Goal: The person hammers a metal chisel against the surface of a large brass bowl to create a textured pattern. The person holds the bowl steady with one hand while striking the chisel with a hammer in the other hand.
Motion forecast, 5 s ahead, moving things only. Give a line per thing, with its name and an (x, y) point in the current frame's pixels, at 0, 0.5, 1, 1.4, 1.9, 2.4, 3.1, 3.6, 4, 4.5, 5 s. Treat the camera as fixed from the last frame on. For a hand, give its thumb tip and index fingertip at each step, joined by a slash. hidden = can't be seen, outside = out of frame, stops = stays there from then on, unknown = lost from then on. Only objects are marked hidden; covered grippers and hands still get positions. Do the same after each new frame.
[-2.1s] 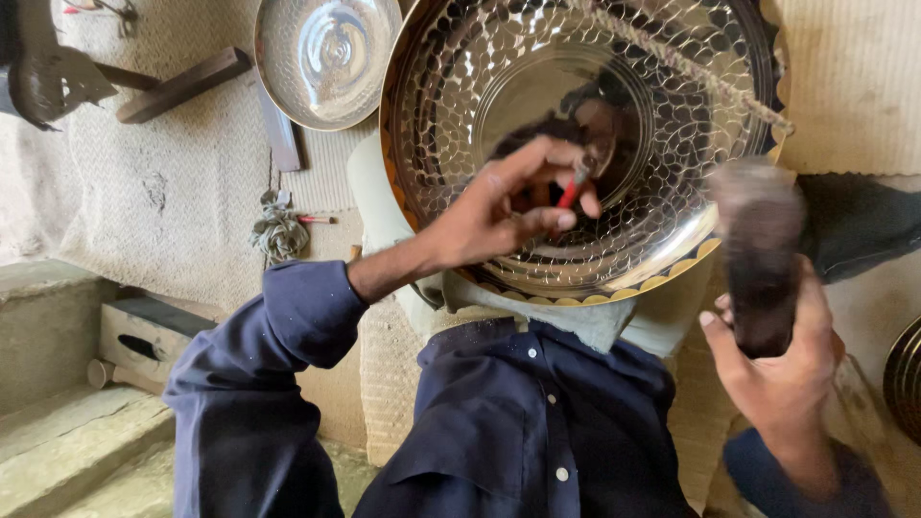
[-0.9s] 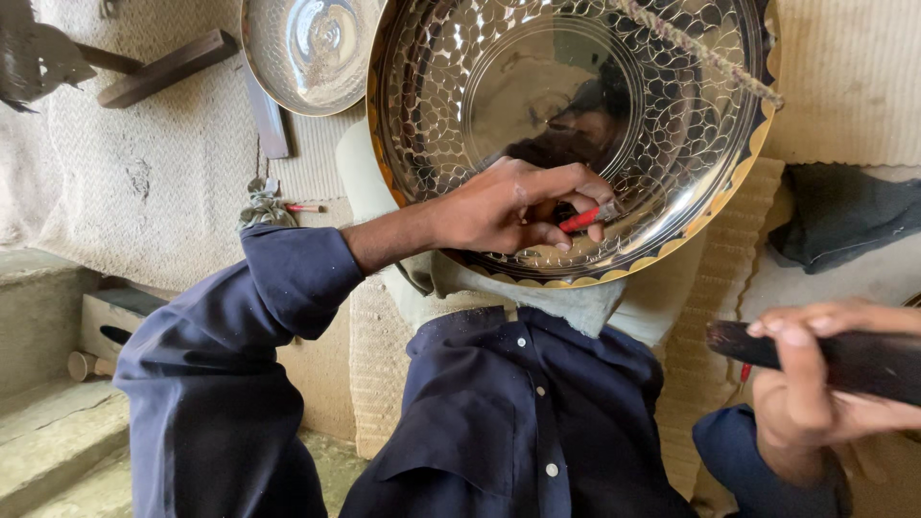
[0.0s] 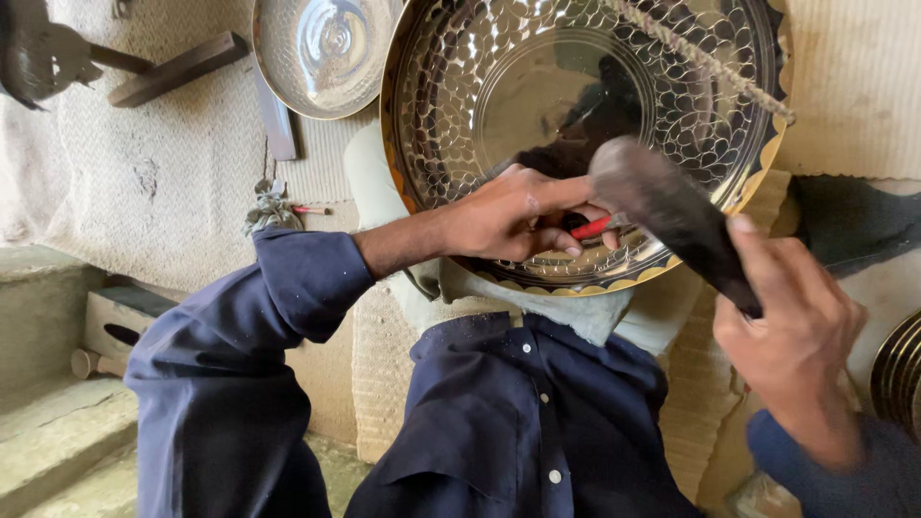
small red-handled metal chisel: (596, 227) (605, 226) (605, 225) (604, 228) (600, 218) (598, 219) (595, 220) (596, 221) (595, 224) (605, 182) (615, 204)
dark wooden mallet bar: (676, 219) (721, 222) (793, 195) (695, 212) (691, 213) (868, 292) (662, 205) (677, 209) (677, 215) (799, 299) (910, 267)
left hand: (569, 238)/(622, 197) (579, 242)/(630, 203) (570, 237)/(628, 205) (575, 244)/(630, 198) (587, 236)/(627, 201) (577, 240)/(616, 199) (568, 233)/(619, 199) (565, 230)/(621, 199) (573, 234)/(625, 202) (596, 209)/(624, 163) (591, 227)/(634, 184)
right hand: (729, 271)/(736, 215) (727, 278)/(797, 207) (732, 269)/(798, 192) (743, 277)/(760, 206) (726, 284)/(755, 211) (772, 285)/(878, 241) (749, 275)/(727, 211) (748, 263)/(742, 197) (751, 262)/(734, 198) (696, 280)/(742, 270) (779, 305)/(894, 279)

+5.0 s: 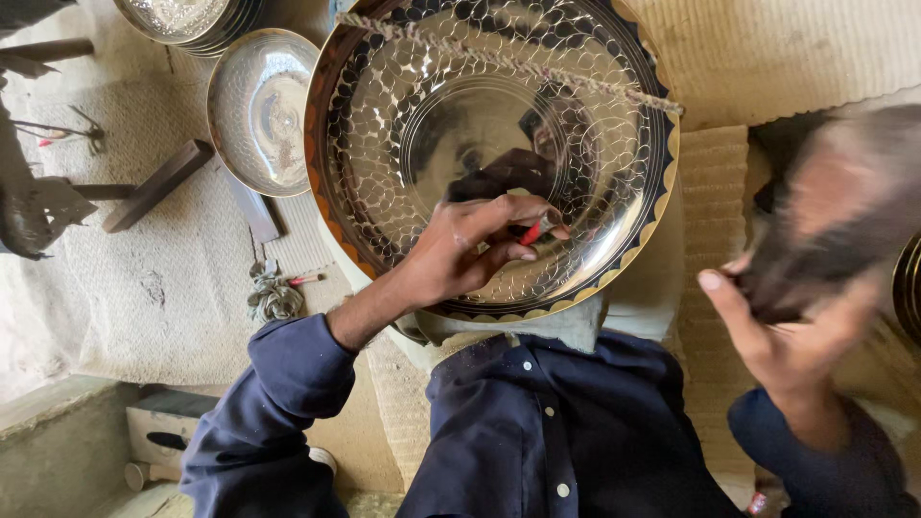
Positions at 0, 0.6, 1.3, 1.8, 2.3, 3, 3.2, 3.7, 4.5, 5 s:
dark wooden mallet bar: (827, 223) (624, 216) (616, 211) (622, 214) (625, 205) (617, 218) (616, 223) (758, 204) (712, 193) (727, 186)
left hand: (527, 252)/(546, 209) (525, 254)/(551, 215) (526, 256)/(550, 209) (526, 252)/(548, 211) (523, 247)/(548, 200) (514, 254)/(549, 222) (523, 254)/(546, 227) (524, 249)/(532, 195) (528, 248)/(535, 206) (527, 257)/(534, 216)
right hand: (724, 283)/(814, 239) (708, 257)/(667, 199) (698, 255)/(662, 198) (724, 241)/(662, 195) (695, 251)/(683, 175) (710, 240)/(657, 194) (698, 252)/(672, 207) (662, 274)/(736, 236) (670, 256)/(693, 181) (683, 249)/(707, 189)

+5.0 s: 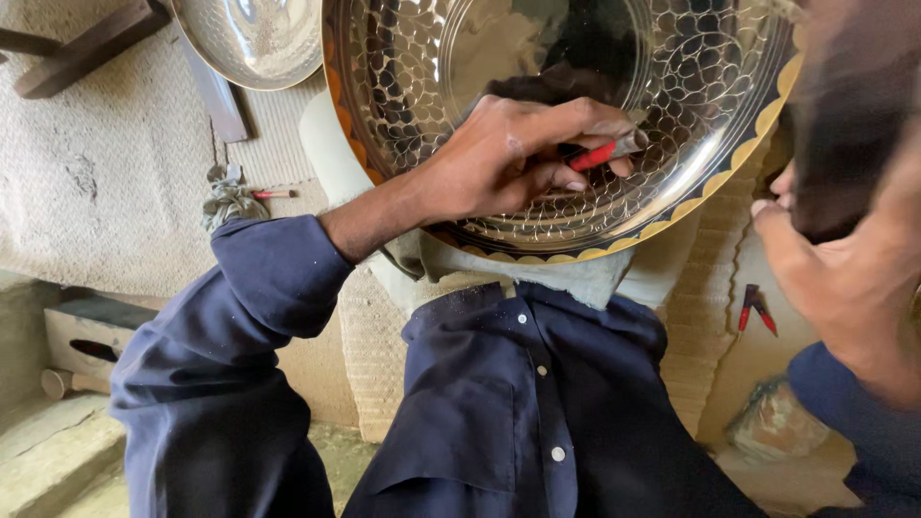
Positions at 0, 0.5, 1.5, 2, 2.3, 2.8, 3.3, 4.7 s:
small red-handled metal chisel: (603, 151) (602, 147) (606, 156) (593, 151) (596, 157) (584, 135) (598, 129) (593, 144)
dark wooden mallet bar: (849, 122) (847, 116) (870, 176) (713, 131) (727, 140) (816, 187) (918, 173) (700, 131)
left hand: (588, 182)/(623, 122) (580, 173)/(622, 115) (586, 186)/(624, 132) (588, 176)/(616, 124) (580, 182)/(618, 126) (576, 162)/(597, 107) (592, 165)/(617, 104) (587, 176)/(617, 124)
right hand: (759, 201)/(829, 121) (753, 197)/(789, 147) (774, 200)/(814, 166) (761, 212)/(795, 142) (788, 214)/(818, 174) (695, 221)/(773, 191) (802, 218)/(833, 218) (791, 203)/(812, 94)

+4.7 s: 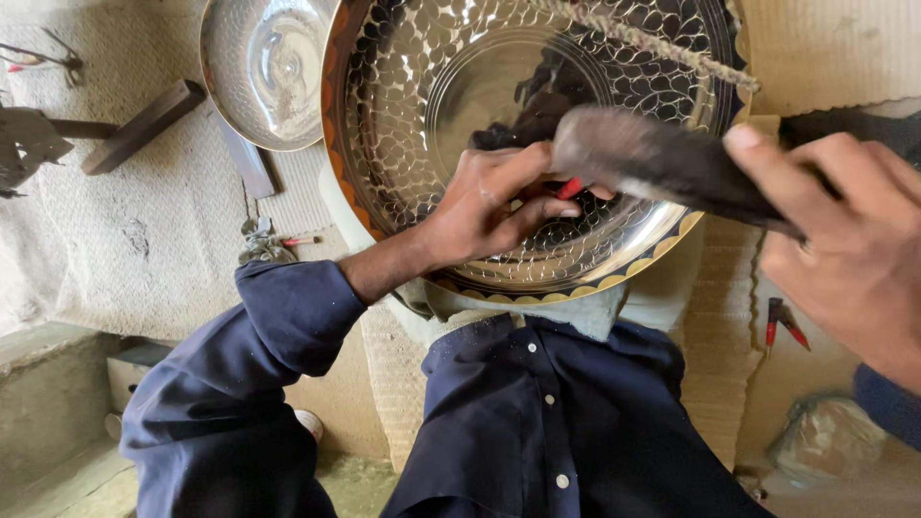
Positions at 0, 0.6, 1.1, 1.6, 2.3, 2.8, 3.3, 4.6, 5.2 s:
small red-handled metal chisel: (571, 187) (580, 188) (579, 191) (574, 195) (569, 191) (569, 188) (565, 193) (570, 196) (561, 202)
dark wooden mallet bar: (676, 165) (718, 162) (743, 169) (697, 191) (873, 222) (858, 172) (703, 155) (823, 144) (674, 185)
left hand: (571, 215)/(590, 170) (565, 210)/(591, 159) (565, 212)/(593, 159) (567, 218)/(595, 167) (561, 214)/(588, 162) (553, 207)/(581, 161) (557, 211)/(583, 159) (558, 222)/(584, 170) (559, 224)/(584, 183)
right hand: (774, 227)/(771, 130) (768, 228)/(808, 132) (795, 234)/(795, 153) (786, 245)/(779, 157) (805, 215)/(825, 211) (758, 201)/(787, 207) (745, 220)/(764, 138) (749, 236)/(802, 143) (769, 229)/(798, 163)

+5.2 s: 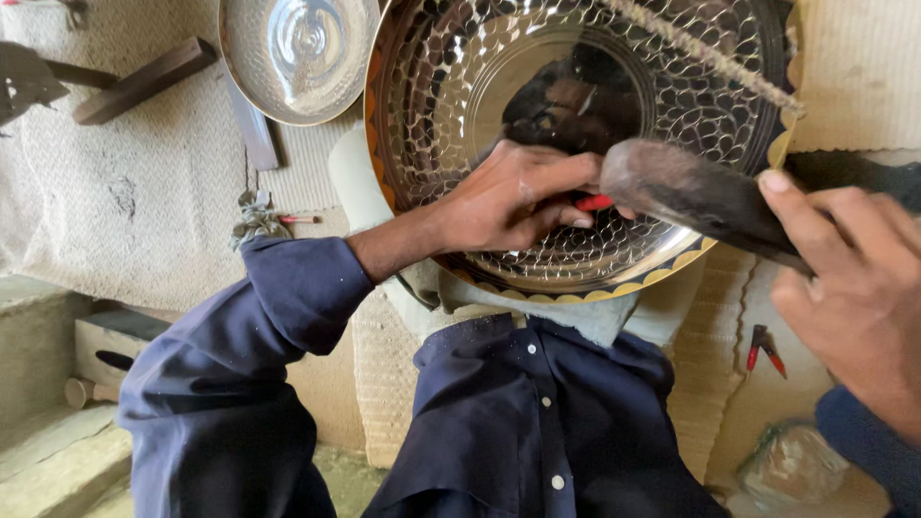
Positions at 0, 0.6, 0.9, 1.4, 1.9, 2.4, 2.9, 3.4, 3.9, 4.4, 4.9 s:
small red-handled metal chisel: (596, 201) (597, 205) (583, 169) (606, 248) (610, 246) (612, 242) (619, 246) stops
dark wooden mallet bar: (705, 199) (710, 206) (842, 317) (846, 303) (800, 261) (817, 255) (812, 268) (740, 253) (767, 254) (822, 240) (817, 240)
left hand: (590, 223)/(623, 185) (588, 226)/(616, 192) (587, 200)/(612, 145) (569, 262)/(635, 225) (571, 258)/(646, 217) (587, 265)/(635, 218) (599, 271)/(644, 220) stops
right hand: (792, 253)/(836, 191) (796, 252)/(797, 187) (741, 285)/(878, 254) (733, 331)/(850, 305) (729, 336)/(775, 280) (728, 335)/(775, 279) (755, 326)/(861, 285) (766, 324)/(824, 257) (750, 320)/(810, 243) (746, 325)/(817, 246) (748, 330)/(793, 252)

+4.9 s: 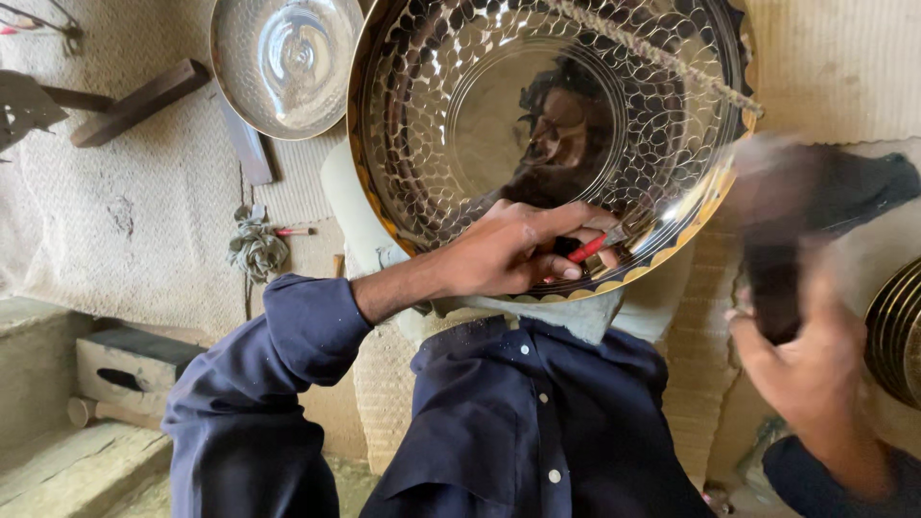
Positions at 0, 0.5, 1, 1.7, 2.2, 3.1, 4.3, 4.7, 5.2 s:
small red-handled metal chisel: (593, 246) (590, 230) (596, 251) (586, 225) (592, 232) (599, 232) (598, 239) (590, 223) (593, 230)
dark wooden mallet bar: (777, 237) (750, 248) (837, 302) (737, 245) (822, 210) (689, 220) (687, 234) (739, 214) (698, 221)
left hand: (576, 276)/(615, 223) (579, 263)/(602, 210) (579, 275)/(620, 228) (579, 256)/(593, 201) (587, 261)/(606, 207) (592, 264)/(616, 209) (590, 263)/(618, 209) (577, 253)/(596, 205) (591, 261)/(611, 206)
right hand: (722, 325)/(756, 250) (719, 318)/(782, 252) (736, 310)/(826, 281) (745, 308)/(794, 238) (776, 276)/(837, 227) (751, 298)/(742, 207) (755, 301)/(770, 203) (758, 293)/(785, 203) (764, 300)/(763, 241)

